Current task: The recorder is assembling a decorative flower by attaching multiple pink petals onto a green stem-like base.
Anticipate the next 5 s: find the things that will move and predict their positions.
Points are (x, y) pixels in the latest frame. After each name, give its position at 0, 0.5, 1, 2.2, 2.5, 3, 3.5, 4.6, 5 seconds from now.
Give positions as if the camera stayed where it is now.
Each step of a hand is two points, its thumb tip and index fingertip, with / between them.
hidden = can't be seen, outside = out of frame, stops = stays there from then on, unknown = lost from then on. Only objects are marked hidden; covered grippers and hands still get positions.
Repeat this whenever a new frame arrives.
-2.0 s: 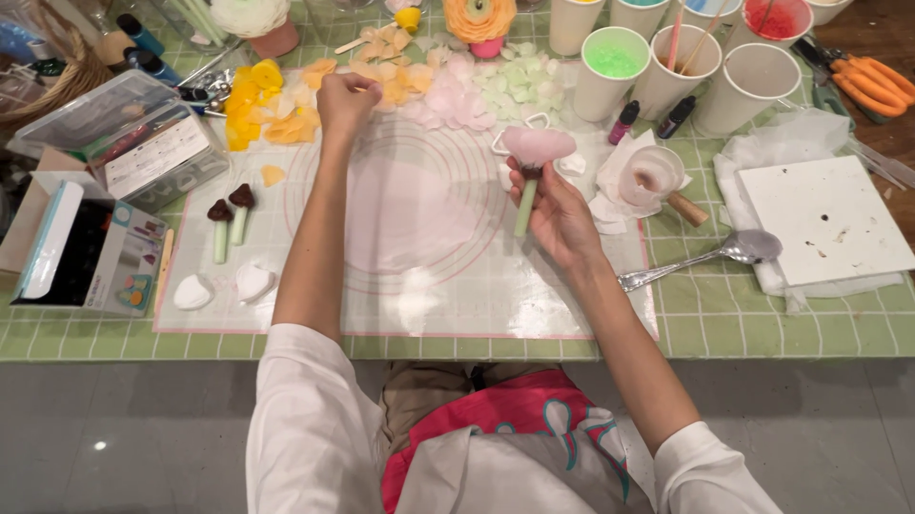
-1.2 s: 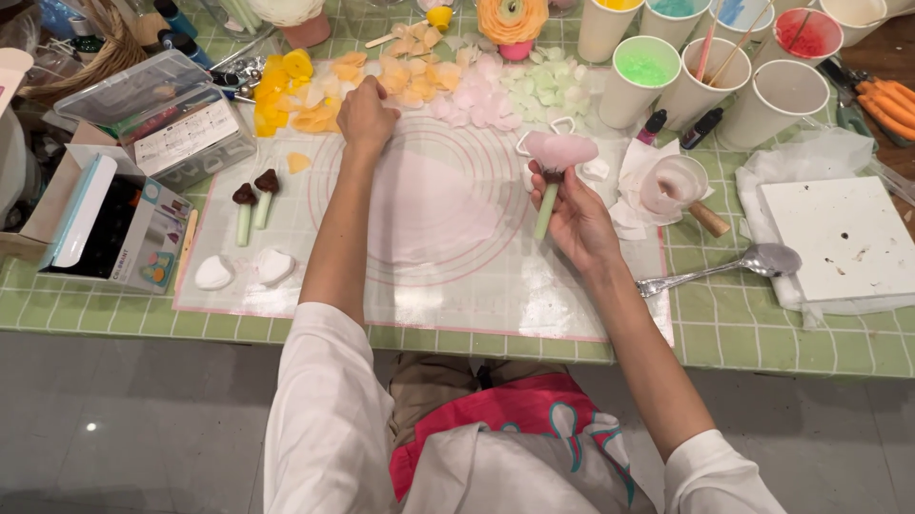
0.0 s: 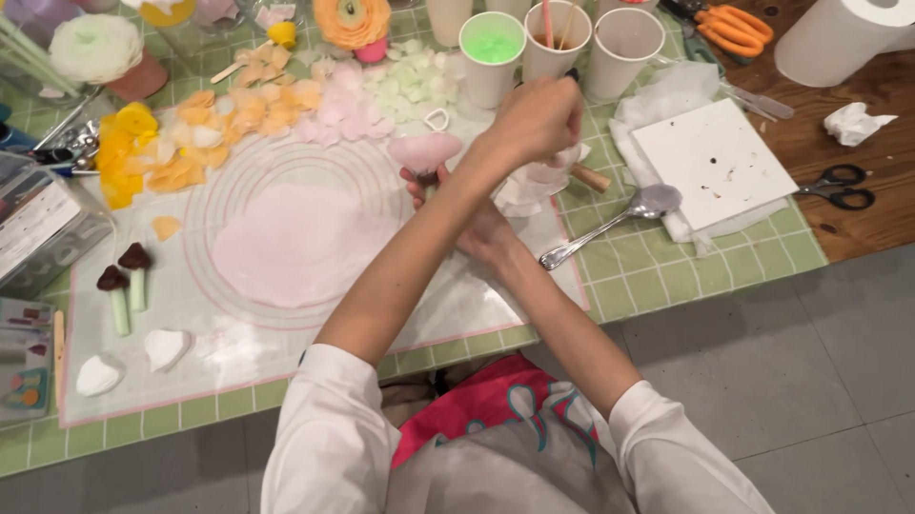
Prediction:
left hand: (568, 137)/(572, 132) (548, 137)/(556, 124) (547, 143)/(555, 118) (418, 153)/(414, 146) (416, 151)/(412, 146) (415, 150)/(411, 145) (425, 152)/(418, 147) (432, 177)/(430, 141) (426, 173)/(428, 142)
right hand: (446, 169)/(417, 168) (443, 163)/(410, 171) (452, 155)/(416, 165) (459, 151)/(422, 154) (457, 153)/(420, 156) (455, 154)/(423, 162) (442, 164)/(427, 164) (447, 164)/(437, 150) (446, 165)/(438, 147)

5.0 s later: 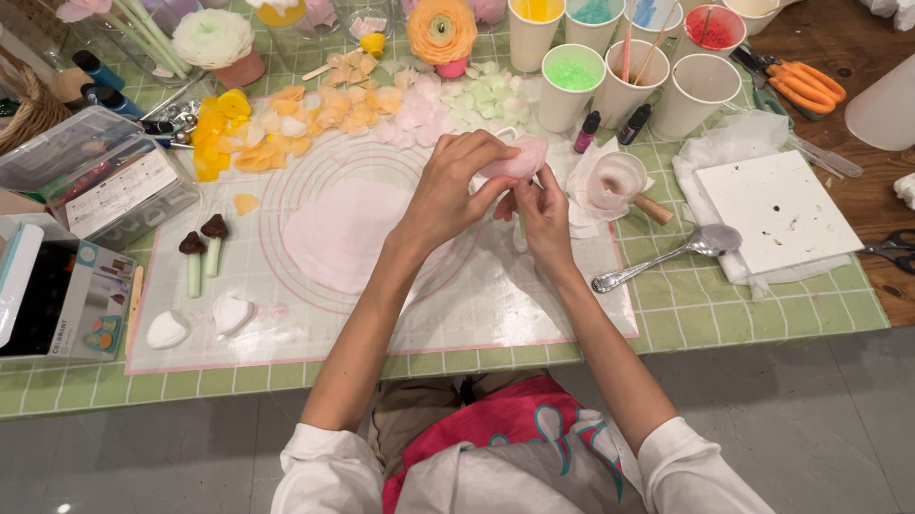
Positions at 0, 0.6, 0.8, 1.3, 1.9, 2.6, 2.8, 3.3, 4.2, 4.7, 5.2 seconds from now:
pink flower with green stem: (516, 160) (512, 159) (511, 160) (507, 159) (510, 160) (503, 160) (504, 160) (505, 161) (504, 161) (501, 165) (497, 164)
left hand: (505, 183)/(512, 154) (503, 182)/(509, 152) (502, 183)/(508, 152) (502, 188)/(500, 154) (498, 188)/(496, 154) stops
right hand: (520, 179)/(512, 161) (515, 182)/(505, 167) (521, 179)/(504, 167) (521, 177)/(506, 159) (526, 176)/(511, 154) (513, 183)/(504, 155) (513, 184)/(507, 155) (515, 182)/(506, 157) (519, 182)/(525, 146) (508, 189)/(514, 159) (516, 183)/(500, 162)

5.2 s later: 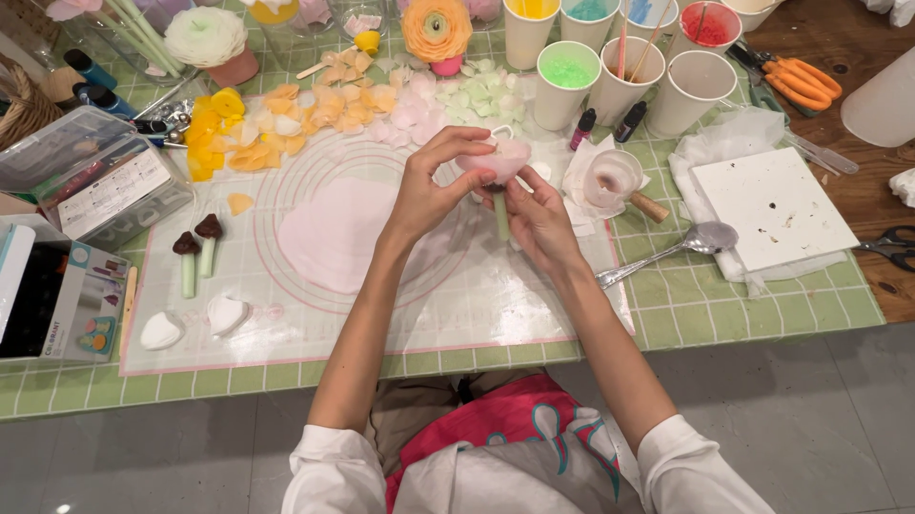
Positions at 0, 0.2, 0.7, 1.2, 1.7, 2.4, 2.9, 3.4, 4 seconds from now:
thin pale pink petal: hidden hidden hidden hidden hidden (349, 129) (594, 122) (603, 142) (612, 161)
left hand: (485, 177)/(490, 149) (484, 175)/(487, 151) (343, 125)/(345, 118) (379, 124)/(376, 117) (319, 137)/(324, 134) (344, 117)/(346, 120) (575, 121)/(585, 106) (614, 159)/(627, 153) (603, 153)/(606, 147)
right hand: (515, 180)/(498, 159) (513, 182)/(493, 166) (522, 175)/(498, 165) (523, 175)/(501, 174) (522, 174)/(499, 173) (520, 174)/(499, 175) (514, 180)/(496, 178) (504, 175)/(483, 177) (508, 182)/(492, 177)

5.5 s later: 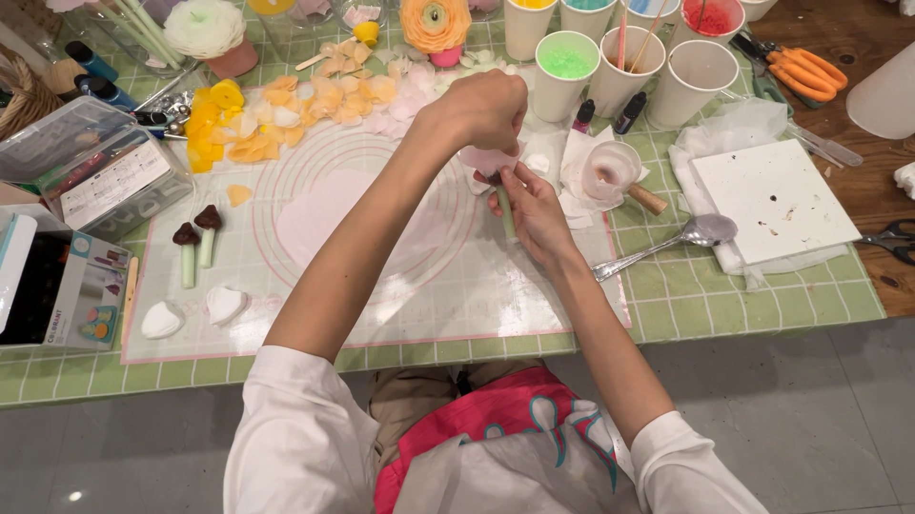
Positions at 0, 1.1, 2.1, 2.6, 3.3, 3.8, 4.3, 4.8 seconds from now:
pink flower with green stem: (488, 160) (500, 164) (510, 153) (514, 145) (514, 166) (515, 168) (483, 179) (479, 191)
thin pale pink petal: (506, 157) (514, 158) (522, 144) hidden hidden hidden hidden hidden
left hand: (504, 153)/(501, 133) (516, 150)/(508, 137) (525, 139)/(514, 130) (517, 155)/(512, 134) (484, 182)/(475, 126) (479, 187)/(488, 177) (445, 168)/(460, 179) (445, 173)/(458, 182)
right hand: (507, 166)/(486, 161) (512, 165)/(492, 161) (521, 158)/(500, 153) (522, 162)/(513, 144) (500, 196)/(556, 136) (505, 196)/(540, 160) (489, 210)/(515, 151) (481, 225)/(481, 191)

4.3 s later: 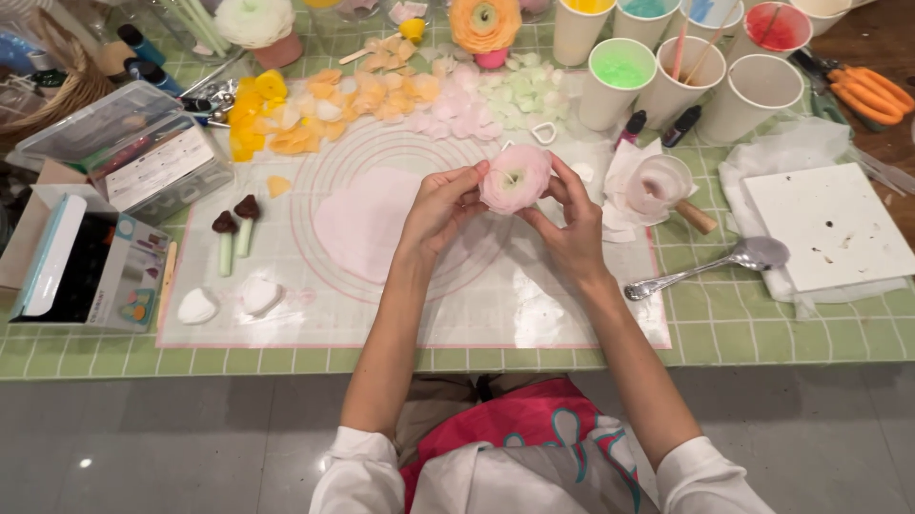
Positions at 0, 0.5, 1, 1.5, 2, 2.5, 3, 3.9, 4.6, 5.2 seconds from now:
pink flower with green stem: (515, 178) (511, 190) (520, 187) (518, 170) (515, 178) (509, 184) (507, 184) (507, 192) (539, 174) (546, 186)
left hand: (477, 164)/(491, 176) (477, 170)/(489, 180) (505, 151)/(507, 161) (505, 132)/(500, 149) (498, 146)/(503, 150) (493, 149)/(495, 157) (493, 150)/(495, 157) (498, 151)/(496, 164) (524, 168)/(513, 160) (521, 172)/(534, 158)
right hand: (519, 210)/(551, 152) (509, 225)/(512, 190) (510, 220)/(518, 171) (504, 203)/(514, 154) (504, 205)/(513, 158) (501, 214)/(506, 165) (499, 208)/(505, 164) (499, 210)/(505, 170) (526, 185)/(543, 159) (533, 191)/(548, 163)

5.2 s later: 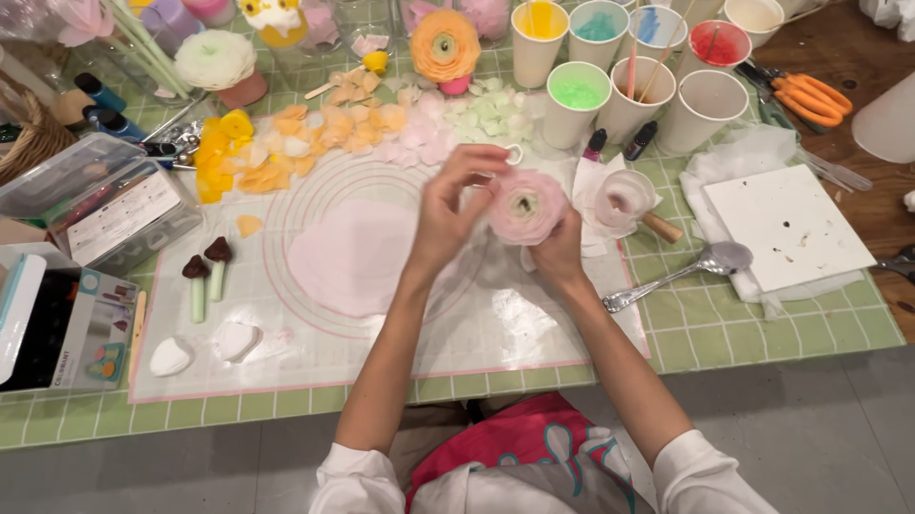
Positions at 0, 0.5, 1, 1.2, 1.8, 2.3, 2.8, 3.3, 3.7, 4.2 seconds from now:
pink flower with green stem: (525, 207) (500, 225) (499, 227) (496, 227) (490, 228) (486, 251) (518, 202) (530, 198) (543, 188) (530, 191)
left hand: (500, 198)/(511, 184) (494, 195)/(497, 191) (492, 193)/(497, 192) (489, 189)/(493, 191) (478, 184)/(487, 191) (487, 209)/(502, 199) (475, 175)/(489, 181) (479, 174)/(492, 184) (509, 191)/(506, 140) (507, 200)/(511, 154)
right hand: (512, 213)/(525, 185) (492, 236)/(498, 200) (489, 240)/(496, 205) (486, 242)/(494, 208) (486, 249)/(485, 224) (490, 268)/(489, 255) (505, 225)/(508, 208) (512, 216)/(517, 194) (551, 210)/(517, 190) (537, 213)/(512, 197)

